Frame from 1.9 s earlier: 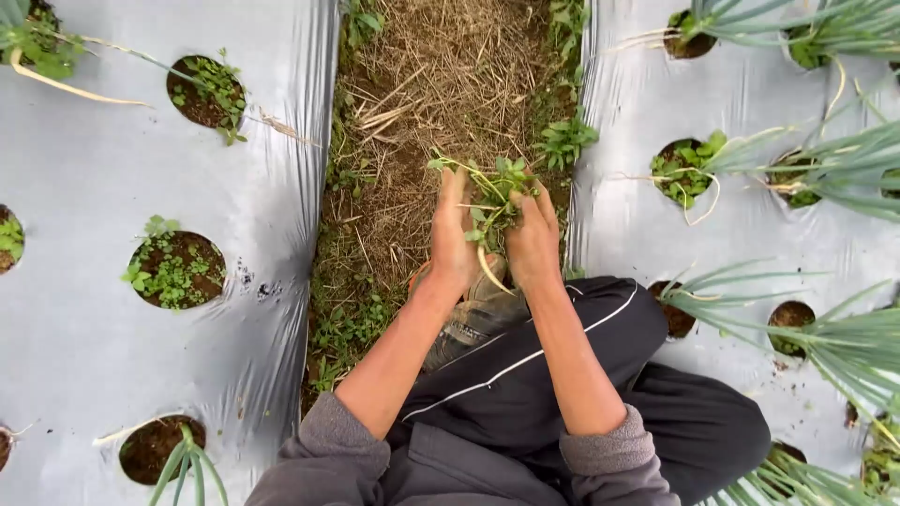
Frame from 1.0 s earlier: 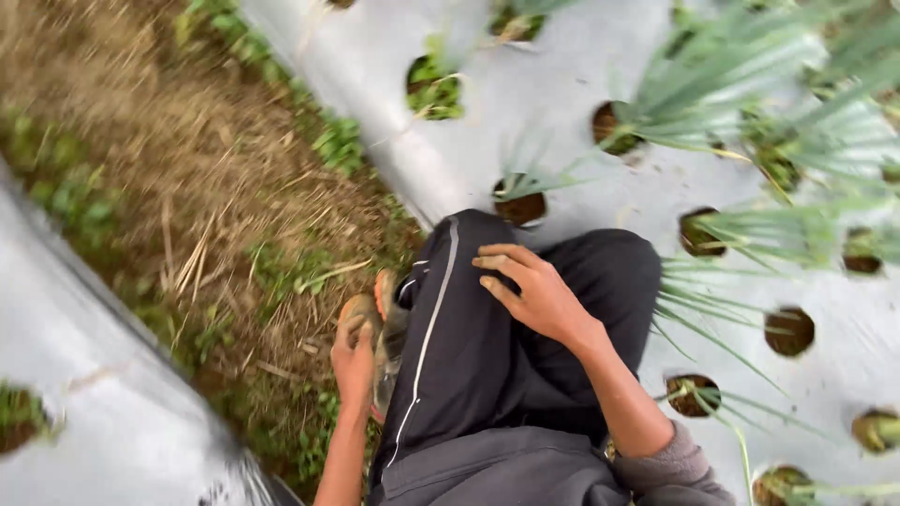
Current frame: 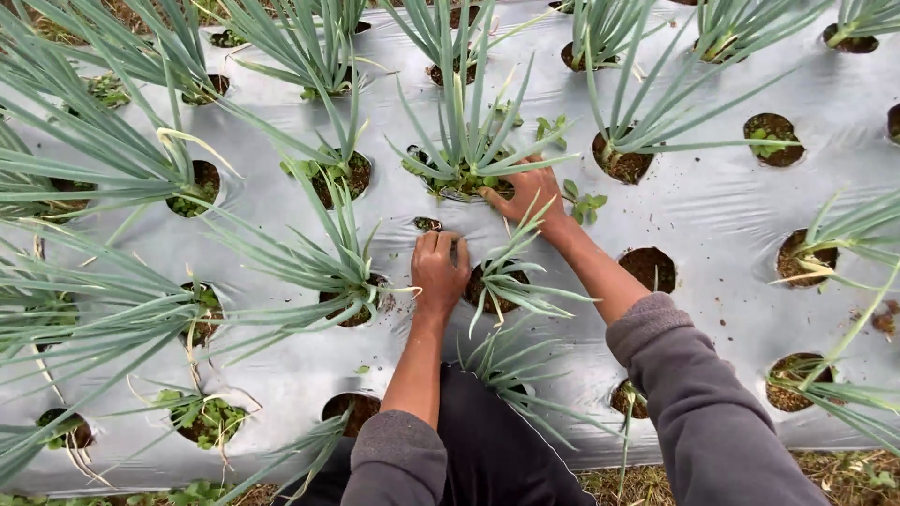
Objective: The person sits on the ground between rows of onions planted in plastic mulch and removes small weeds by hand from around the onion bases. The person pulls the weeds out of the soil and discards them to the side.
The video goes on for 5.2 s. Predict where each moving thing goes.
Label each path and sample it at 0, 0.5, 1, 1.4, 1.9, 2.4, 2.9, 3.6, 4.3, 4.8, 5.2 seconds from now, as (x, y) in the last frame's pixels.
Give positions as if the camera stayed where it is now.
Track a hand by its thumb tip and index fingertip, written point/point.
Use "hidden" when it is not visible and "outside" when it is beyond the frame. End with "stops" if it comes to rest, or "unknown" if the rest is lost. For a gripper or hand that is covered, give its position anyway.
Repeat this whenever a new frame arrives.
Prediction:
handful of small leafy weeds: (551, 134) (551, 134) (551, 134) (551, 134) (551, 134) (551, 134) (551, 134) (551, 134) (539, 133) (523, 134) (524, 144)
right hand: (483, 190)/(493, 171) (485, 196)/(484, 187) (474, 193)/(479, 193) (491, 176)/(498, 177) (497, 179)/(507, 173) (483, 181)/(486, 163) (481, 179)/(484, 168) (483, 184)/(489, 173) (514, 146)/(516, 155) (507, 162)/(507, 150) (498, 175)/(490, 160)

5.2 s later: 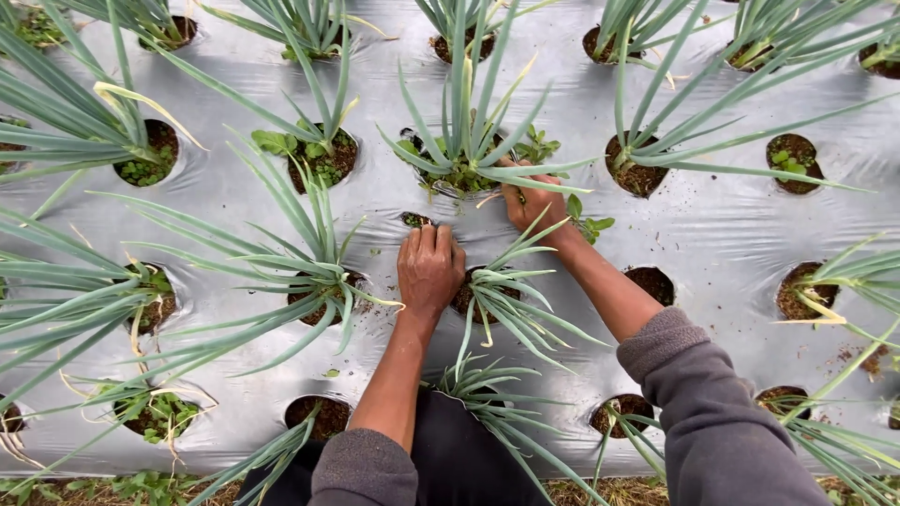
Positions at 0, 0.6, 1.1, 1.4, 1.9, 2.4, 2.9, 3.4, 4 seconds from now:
handful of small leafy weeds: (536, 146) (568, 140) (610, 108) stops
withered yellow onion leaf: (523, 76) (523, 76) (523, 76) (523, 76) (523, 76) (541, 111) (555, 147) (494, 172) (509, 186)
left hand: (450, 239)/(450, 232) (497, 200)/(488, 173) (491, 200)/(487, 159) stops
right hand: (503, 177)/(495, 160) (547, 185)/(533, 153) (536, 140)/(521, 126) (482, 157)/(476, 133) (480, 158)/(472, 136) (477, 143)/(479, 127) (531, 133)/(530, 127) (490, 140)/(489, 130) (497, 153)/(513, 160)

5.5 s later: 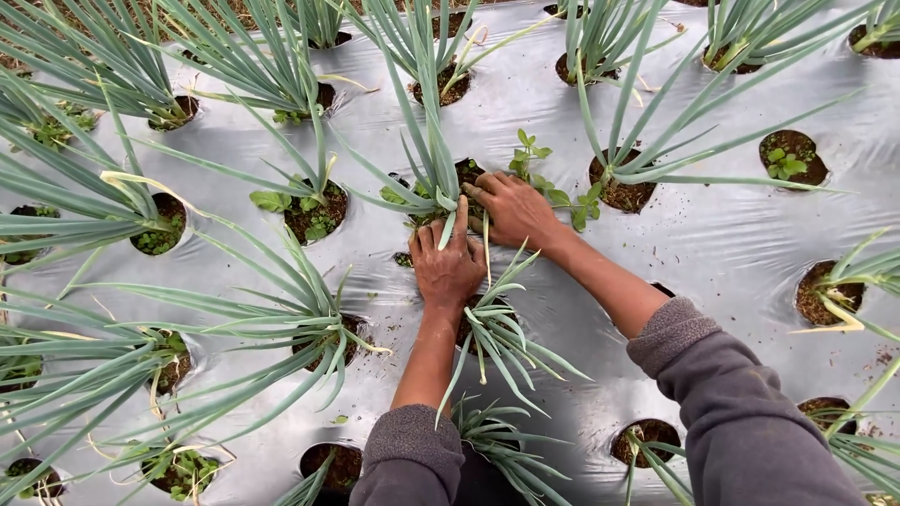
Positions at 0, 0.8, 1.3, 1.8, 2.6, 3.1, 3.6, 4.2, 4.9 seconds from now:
handful of small leafy weeds: (530, 157) (530, 157) (530, 157) (529, 157) (532, 175) (500, 204) (517, 163) (488, 184) (488, 168)
withered yellow onion leaf: (487, 239) (487, 244) (512, 216) (497, 227) (622, 133) (500, 212) (571, 121) (475, 196) (486, 184)
right hand: (467, 219)/(469, 192) (463, 227)/(477, 213) (510, 165)/(510, 173) (509, 193)/(510, 159) (583, 149)/(583, 132) (529, 207)/(529, 203) (546, 143)/(536, 176) (487, 211)/(491, 202) (499, 199)/(502, 187)

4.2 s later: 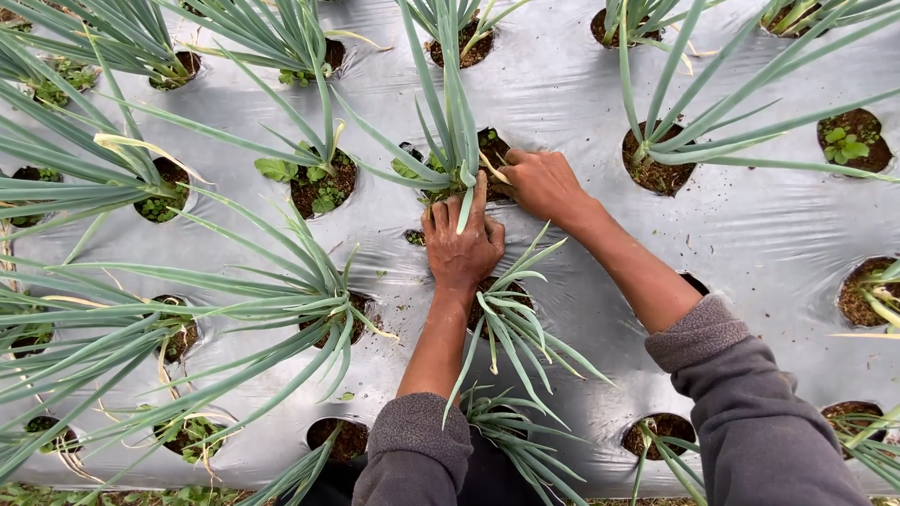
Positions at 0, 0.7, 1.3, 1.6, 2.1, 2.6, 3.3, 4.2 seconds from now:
handful of small leafy weeds: (512, 163) (528, 147) (539, 144) (528, 144) (506, 125) (506, 142) (495, 155) hidden
withered yellow onion leaf: (494, 170) (506, 157) (522, 149) (504, 168) (483, 159) (485, 157) (490, 161) hidden
right hand: (506, 187)/(510, 177) (519, 175)/(523, 161) (522, 158)/(525, 156) (518, 174)/(519, 159) (489, 138)/(493, 128) (502, 133)/(499, 131) (487, 158)/(494, 152) (480, 168)/(480, 170)

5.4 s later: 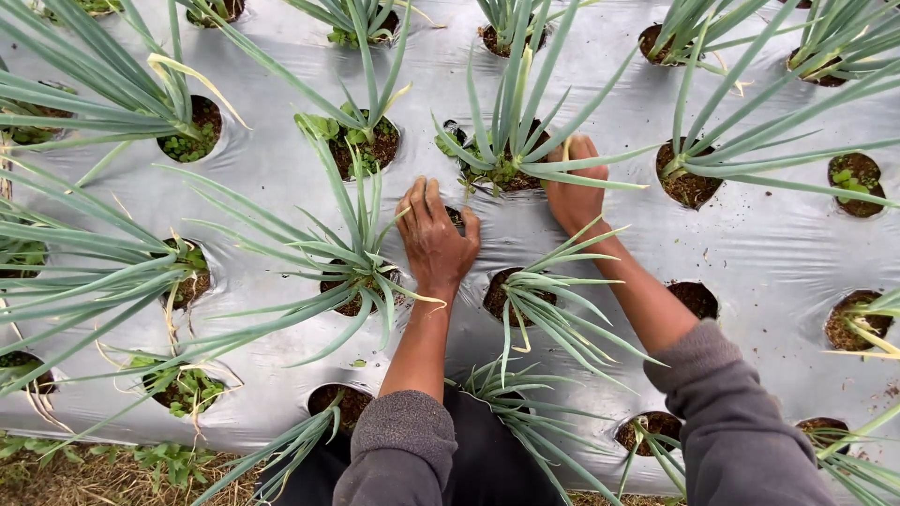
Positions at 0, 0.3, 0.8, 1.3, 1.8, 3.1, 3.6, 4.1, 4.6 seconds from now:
handful of small leafy weeds: hidden (527, 213) (520, 191) (546, 203) (551, 204) (546, 206) (532, 197) (521, 189) (521, 200)
withered yellow onion leaf: (567, 148) (544, 204) (541, 184) (557, 202) (563, 207) (585, 175) (553, 180) (543, 180) (541, 201)
left hand: (463, 212)/(434, 182) (462, 210)/(442, 185) (462, 211)/(443, 188) (472, 213)/(484, 184) (480, 210)/(489, 200) (481, 205)/(486, 199) (482, 206)/(489, 198) (475, 209)/(482, 193) (474, 211)/(482, 194)
right hand: (555, 143)/(556, 157) (496, 204)/(495, 179) (501, 178)/(509, 180) (536, 179)/(537, 184) (541, 180)/(542, 178) (541, 175)/(532, 177) (516, 188)/(503, 175) (504, 177)/(507, 180) (510, 184)/(510, 164)

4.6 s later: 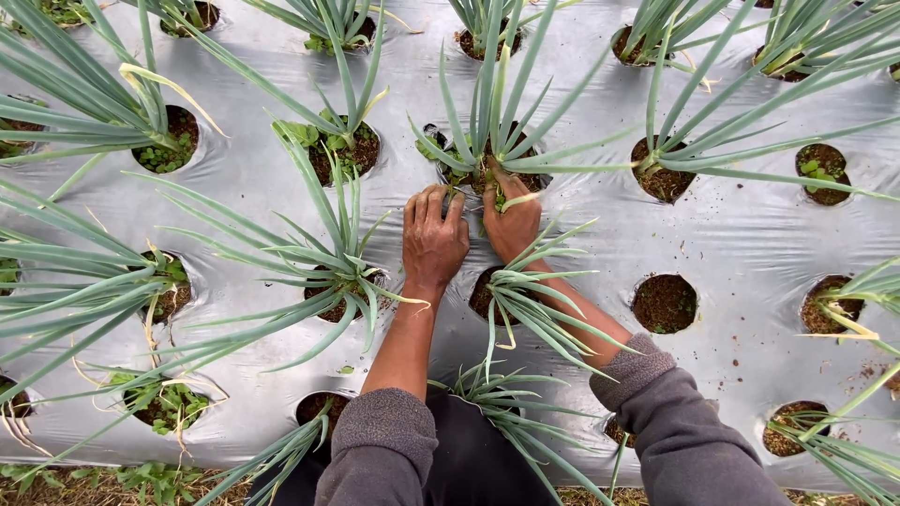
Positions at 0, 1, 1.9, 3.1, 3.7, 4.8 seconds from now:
handful of small leafy weeds: (501, 200) (482, 207) (483, 209) (485, 206) (483, 207) (479, 211)
broad-leaved green weed: (432, 148) (432, 148) (439, 142) (434, 133) (451, 161) (457, 167)
left hand: (454, 212)/(461, 195) (451, 195)/(442, 171) (435, 142)/(431, 148) (431, 165)/(431, 147) (451, 174)/(442, 157) (435, 183)/(440, 177)
right hand: (489, 184)/(488, 164) (471, 183)/(472, 175) stops

